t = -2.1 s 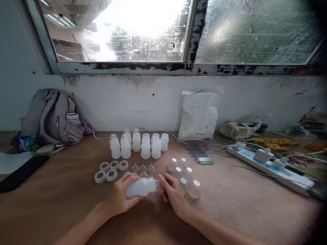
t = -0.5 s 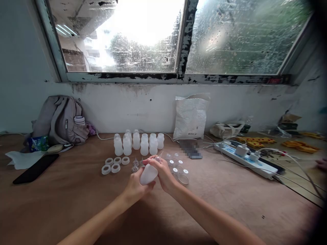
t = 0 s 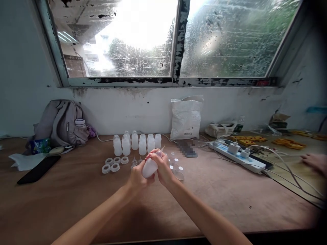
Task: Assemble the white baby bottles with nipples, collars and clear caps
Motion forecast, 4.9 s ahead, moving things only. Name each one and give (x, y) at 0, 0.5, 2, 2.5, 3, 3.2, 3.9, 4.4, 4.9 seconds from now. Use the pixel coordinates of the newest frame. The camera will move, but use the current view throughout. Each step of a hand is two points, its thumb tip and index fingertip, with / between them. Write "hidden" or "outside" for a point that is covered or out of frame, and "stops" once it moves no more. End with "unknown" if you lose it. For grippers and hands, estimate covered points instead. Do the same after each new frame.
white baby bottle: (149, 168) (142, 168) (136, 170) (138, 176) (138, 177) (141, 179) (148, 189) (139, 166) (132, 144)
white collar with nipple: (157, 154) (151, 164) (145, 166) (148, 173) (149, 174) (151, 177) (157, 186) (148, 162) (134, 136)
clear bottle cap: (171, 169) (169, 164) (159, 160) (155, 170) (154, 172) (155, 175) (160, 185) (152, 161) (134, 133)
left hand: (153, 175)/(152, 165) (142, 173)/(142, 163) (136, 173)/(136, 163) (138, 179)/(141, 168) (138, 179)/(141, 169) (140, 181)/(144, 172) (148, 193)/(150, 182) (141, 171)/(138, 159) (120, 155)/(121, 152)
right hand: (150, 154)/(151, 154) (167, 165)/(168, 162) (162, 164)/(161, 157) (157, 174)/(154, 168) (155, 175)/(153, 169) (155, 170)/(153, 168) (154, 172)/(156, 179) (151, 159)/(149, 159) (131, 135)/(133, 131)

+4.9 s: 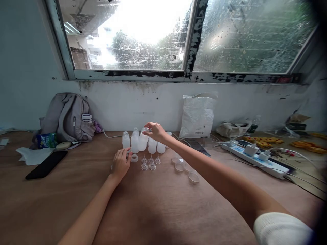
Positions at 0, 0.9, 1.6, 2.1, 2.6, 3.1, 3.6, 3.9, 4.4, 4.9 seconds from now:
white collar ring: (127, 163) (126, 161) (149, 169) (154, 173) (157, 172) (158, 170) (160, 168) (163, 163) (166, 166) (166, 168)
clear silicone nipple: (152, 166) (152, 166) (152, 171) (154, 174) (158, 172) (157, 171) (159, 170) (161, 165) (164, 167) (164, 169)
left hand: (131, 153)/(132, 150) (131, 163)/(127, 159) (153, 175)/(152, 168) (159, 181)/(160, 166) (155, 165)/(156, 168) (158, 172)/(157, 169) (161, 168)/(161, 167) (162, 164)/(162, 163) (166, 165)/(165, 165) (166, 165)/(164, 164)
right hand: (143, 132)/(144, 128) (148, 140)/(147, 139) (157, 179)/(155, 174) (161, 169)/(158, 167) (160, 172)/(157, 169) (161, 170)/(158, 168) (164, 168)/(161, 167) (165, 163)/(163, 163) (167, 165)/(165, 165) (167, 164)/(165, 166)

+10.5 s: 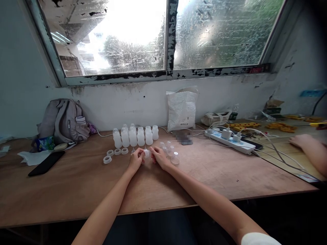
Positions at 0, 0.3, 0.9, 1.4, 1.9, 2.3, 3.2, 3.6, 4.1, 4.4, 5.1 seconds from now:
white collar ring: (146, 154) (146, 154) (147, 153) (147, 155) (152, 151) (155, 149) (153, 147) (151, 148) (150, 150) (151, 151) (149, 148)
clear silicone nipple: (149, 153) (148, 153) (150, 152) (150, 153) (154, 148) (157, 146) (156, 145) (153, 146) (153, 148) (153, 149) (151, 144)
white baby bottle: (141, 138) (141, 138) (141, 138) (142, 140) (141, 141) (145, 155) (144, 155) (143, 155) (143, 156) (144, 156) (141, 160)
left hand: (145, 152)/(145, 153) (144, 152)/(145, 153) (138, 136)/(140, 134) (143, 134)/(141, 133) (139, 137)/(140, 137) (143, 149)/(144, 149) (148, 159)/(144, 148) (147, 160)/(142, 150) (147, 160)/(142, 150) (148, 161)/(144, 151) (142, 151)/(149, 155)
right hand: (150, 147)/(153, 154) (150, 147)/(152, 153) (151, 147)/(152, 151) (150, 148)/(152, 151) (155, 144)/(153, 147) (159, 141)/(158, 145) (159, 142)/(157, 143) (157, 143)/(156, 144) (155, 143)/(155, 147) (156, 143)/(157, 149) (153, 146)/(146, 145)

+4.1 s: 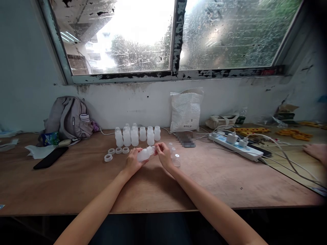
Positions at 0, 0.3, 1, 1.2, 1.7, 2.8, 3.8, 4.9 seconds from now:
white collar ring: (151, 150) (151, 151) (149, 148) (149, 149) (147, 146) (153, 152) (149, 142) (159, 158)
clear silicone nipple: (154, 148) (154, 149) (152, 145) (151, 145) (150, 143) hidden hidden (162, 158)
white baby bottle: (143, 156) (144, 156) (142, 160) (142, 160) (141, 159) (147, 157) (146, 148) (152, 160)
clear bottle cap: (176, 160) (176, 160) (176, 160) (176, 160) (176, 160) (176, 160) (176, 160) (171, 154)
left hand: (148, 160)/(143, 150) (148, 161)/(144, 151) (142, 151)/(149, 156) (142, 152)/(149, 155) (140, 150)/(147, 155) (152, 162)/(150, 154) (146, 152)/(145, 142) (154, 165)/(153, 155)
right hand: (156, 144)/(156, 148) (157, 144)/(158, 150) (153, 147)/(147, 145) (152, 147)/(148, 147) (151, 150)/(148, 148) (150, 148)/(149, 147) (146, 140)/(147, 139) (174, 150)/(175, 153)

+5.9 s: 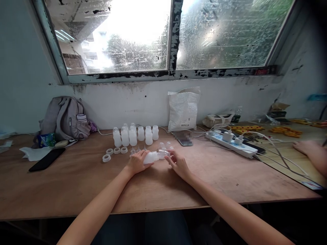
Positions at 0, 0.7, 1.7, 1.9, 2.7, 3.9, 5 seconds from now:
white collar ring: (156, 156) (160, 162) (164, 165) (165, 166) (169, 166) (170, 167) (134, 132)
clear silicone nipple: (160, 155) (164, 162) hidden hidden hidden hidden hidden
white baby bottle: (150, 158) (153, 162) (156, 165) (157, 167) (162, 167) (162, 167) (131, 140)
clear bottle cap: (163, 154) (164, 162) (167, 165) (168, 166) (171, 166) (174, 168) (134, 128)
left hand: (153, 163)/(151, 153) (156, 168)/(154, 156) (159, 171)/(157, 158) (160, 173)/(159, 160) (165, 173)/(163, 159) (166, 176)/(164, 160) (134, 146)/(130, 139)
right hand: (166, 157)/(165, 152) (167, 155)/(173, 168) (169, 155)/(169, 163) (168, 157)/(171, 168) (170, 158)/(173, 167) (169, 152)/(168, 162) (132, 131)/(133, 125)

